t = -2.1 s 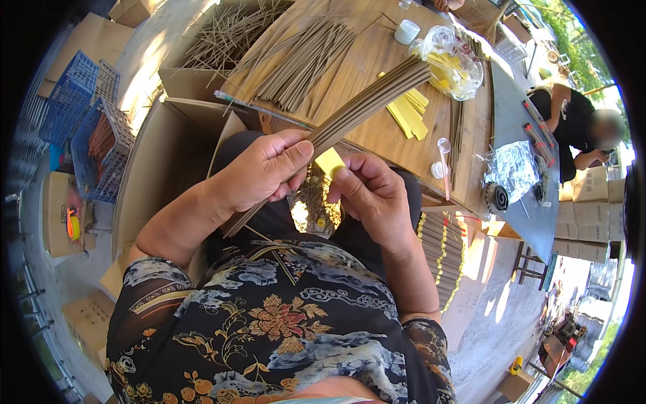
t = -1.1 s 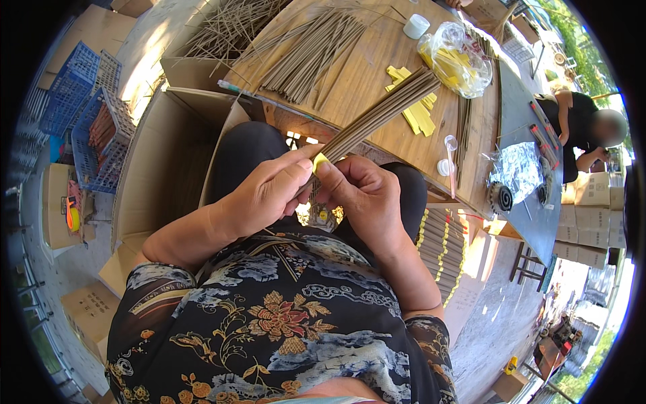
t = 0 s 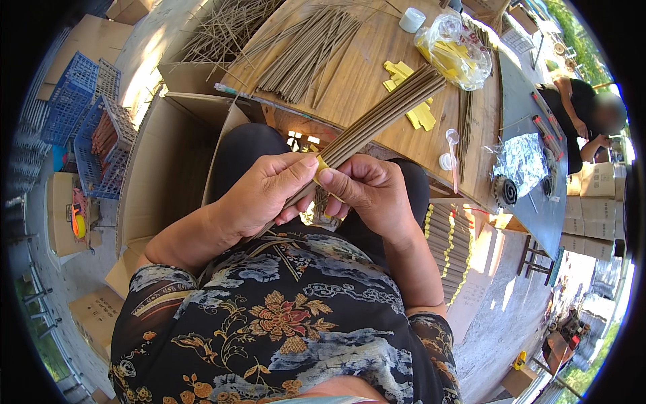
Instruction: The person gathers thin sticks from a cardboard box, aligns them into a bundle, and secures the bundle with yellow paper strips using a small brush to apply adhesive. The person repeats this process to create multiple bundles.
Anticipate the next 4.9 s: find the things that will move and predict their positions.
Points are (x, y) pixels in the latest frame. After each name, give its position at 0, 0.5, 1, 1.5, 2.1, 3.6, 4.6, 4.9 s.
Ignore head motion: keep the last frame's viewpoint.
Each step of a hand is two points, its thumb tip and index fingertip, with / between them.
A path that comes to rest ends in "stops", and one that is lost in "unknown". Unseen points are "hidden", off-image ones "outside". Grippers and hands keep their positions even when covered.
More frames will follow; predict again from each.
bundle of thin brown sticks: (337, 151) (335, 137) (341, 154) (353, 179) (353, 167) (362, 165) (357, 144) (356, 144)
yellow paper strip: (320, 167) (320, 152) (307, 147) (323, 172) (318, 166) (337, 183) (342, 149) (339, 152)
left hand: (310, 155)/(324, 183) (310, 154)/(324, 139) (319, 173)/(332, 144) (323, 182)/(329, 139) (327, 172)/(330, 203) (329, 191)/(346, 148) (320, 166)/(340, 127) (323, 168)/(343, 127)
right hand: (326, 174)/(328, 189) (323, 167)/(338, 165) (329, 181)/(318, 173) (341, 205)/(331, 178) (340, 181)/(335, 165) (348, 165)/(346, 161) (336, 164)/(338, 139) (337, 166)/(339, 139)

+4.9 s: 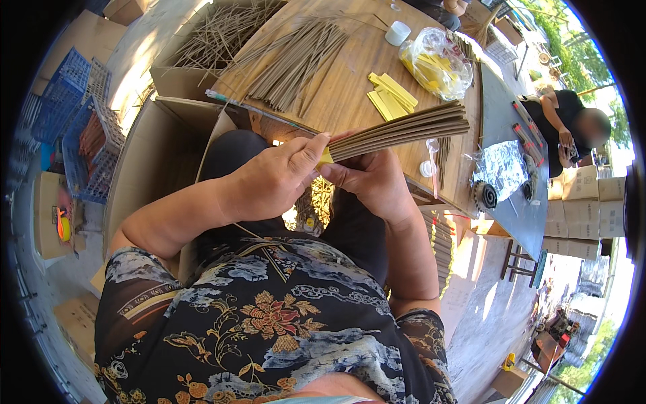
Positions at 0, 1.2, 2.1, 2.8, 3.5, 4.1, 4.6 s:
bundle of thin brown sticks: (341, 149) (343, 149) (366, 109) (387, 117) (382, 111) (380, 111) (375, 101)
yellow paper strip: (325, 158) (328, 171) (359, 128) (379, 137) (375, 131) (373, 131) (369, 120)
left hand: (310, 173)/(330, 133) (324, 156)/(334, 174) (356, 117)/(363, 129) (376, 127)/(382, 138) (371, 122)/(378, 134) (369, 120)/(378, 132) (361, 108)/(376, 120)
right hand: (324, 170)/(325, 146) (354, 148)/(354, 114) (444, 169)/(451, 175) (424, 171)/(421, 192) (449, 190)/(449, 186) (446, 184)/(444, 185) (450, 193)/(448, 193)

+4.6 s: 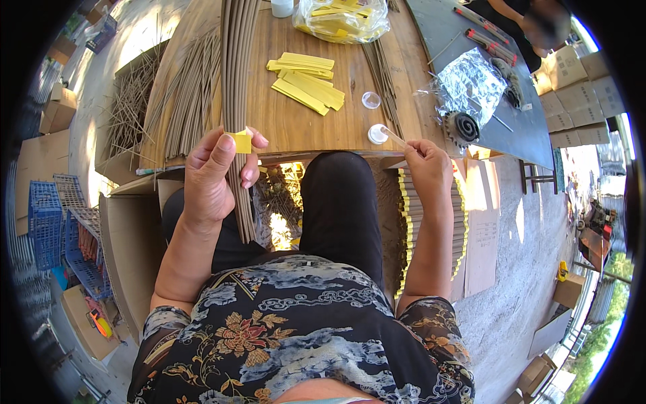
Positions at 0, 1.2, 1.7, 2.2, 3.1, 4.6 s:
bundle of thin brown sticks: (235, 118) (191, 150) (189, 147) (186, 146) (194, 144) (219, 122)
yellow paper strip: (240, 142) (194, 174) (193, 168) (192, 169) (198, 166) (223, 141)
flat glue applicator stick: (397, 138) (235, 180) (237, 177) (248, 164) (244, 168) (367, 116)
left hand: (222, 138)/(252, 135) (171, 174)/(216, 165) (167, 168)/(218, 160) (164, 161)/(219, 158) (171, 157)/(220, 156) (200, 136)/(237, 136)
right hand: (412, 148)/(412, 147) (273, 200)/(260, 183) (275, 199)/(261, 180) (284, 190)/(273, 171) (281, 196)/(270, 180) (375, 133)/(380, 131)

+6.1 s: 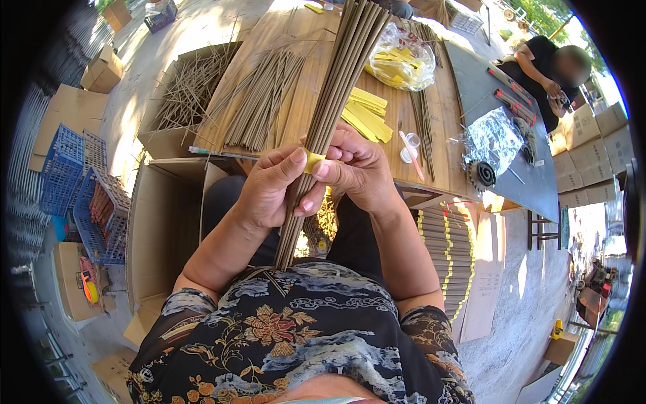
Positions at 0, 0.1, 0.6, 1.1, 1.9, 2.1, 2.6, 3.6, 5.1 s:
bundle of thin brown sticks: (319, 139) (319, 140) (321, 139) (321, 137) (319, 119) (335, 111) (278, 164) (276, 165) (271, 177)
left hand: (295, 146)/(334, 155) (295, 146)/(334, 157) (299, 146)/(330, 147) (297, 143)/(330, 153) (303, 133)/(332, 132) (298, 141)/(310, 121) (246, 75)/(260, 64) (235, 75)/(241, 76) (240, 97)/(270, 88)
right hand: (315, 172)/(309, 144) (317, 171)/(311, 146) (321, 157)/(305, 145) (322, 161)/(304, 140) (316, 126)/(305, 111) (320, 129)/(311, 119) (267, 192)/(278, 169) (272, 180)/(284, 177) (261, 190)/(259, 182)

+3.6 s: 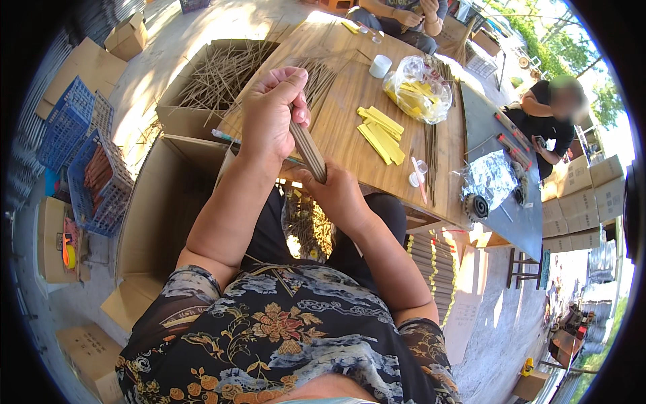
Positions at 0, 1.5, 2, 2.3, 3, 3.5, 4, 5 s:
bundle of thin brown sticks: (313, 162) (313, 169) (334, 161) (313, 161) (310, 167) (324, 156) (319, 137) (324, 177)
left hand: (303, 71)/(306, 74) (314, 91)/(339, 91) (301, 117)/(306, 84) (328, 116)/(314, 92) (327, 97)/(331, 85) (321, 124)/(314, 95) (355, 124)/(347, 111) (358, 169)/(362, 118)
right hand: (301, 176)/(310, 176) (294, 182)/(292, 174) (311, 162)/(316, 152) (304, 165)/(309, 144) (291, 174)/(293, 167) (302, 156)/(305, 150) (305, 162)/(312, 141) (361, 162)/(369, 153)

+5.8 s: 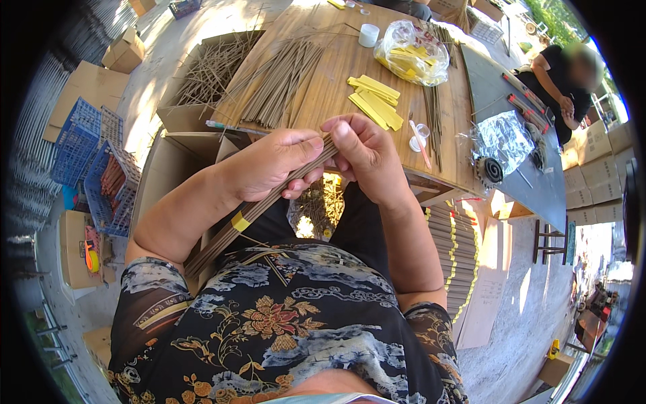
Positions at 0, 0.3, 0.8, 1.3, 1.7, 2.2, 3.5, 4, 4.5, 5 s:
bundle of thin brown sticks: (264, 202) (265, 224) (258, 204) (253, 184) (252, 183) hidden hidden (254, 187) (253, 190) (252, 193)
yellow paper strip: (240, 222) (241, 240) (239, 218) (234, 200) (234, 198) hidden hidden (236, 200) (235, 204) (235, 208)
yellow paper strip: hidden hidden hidden hidden hidden hidden hidden (365, 107) (361, 105) (383, 91)
left hand: (324, 139)/(330, 160) (312, 167)/(327, 184) (302, 149)/(308, 171) (288, 139)/(292, 156) (290, 138)/(295, 155) unknown
right hand: (332, 130)/(325, 134) (319, 176)/(314, 167) (310, 152)/(304, 143) (371, 107)/(380, 107) (380, 101)/(380, 105) (374, 106)/(380, 106) (375, 95)/(377, 96) (364, 105)/(367, 108) (363, 106)/(368, 107) (387, 65)/(386, 65)

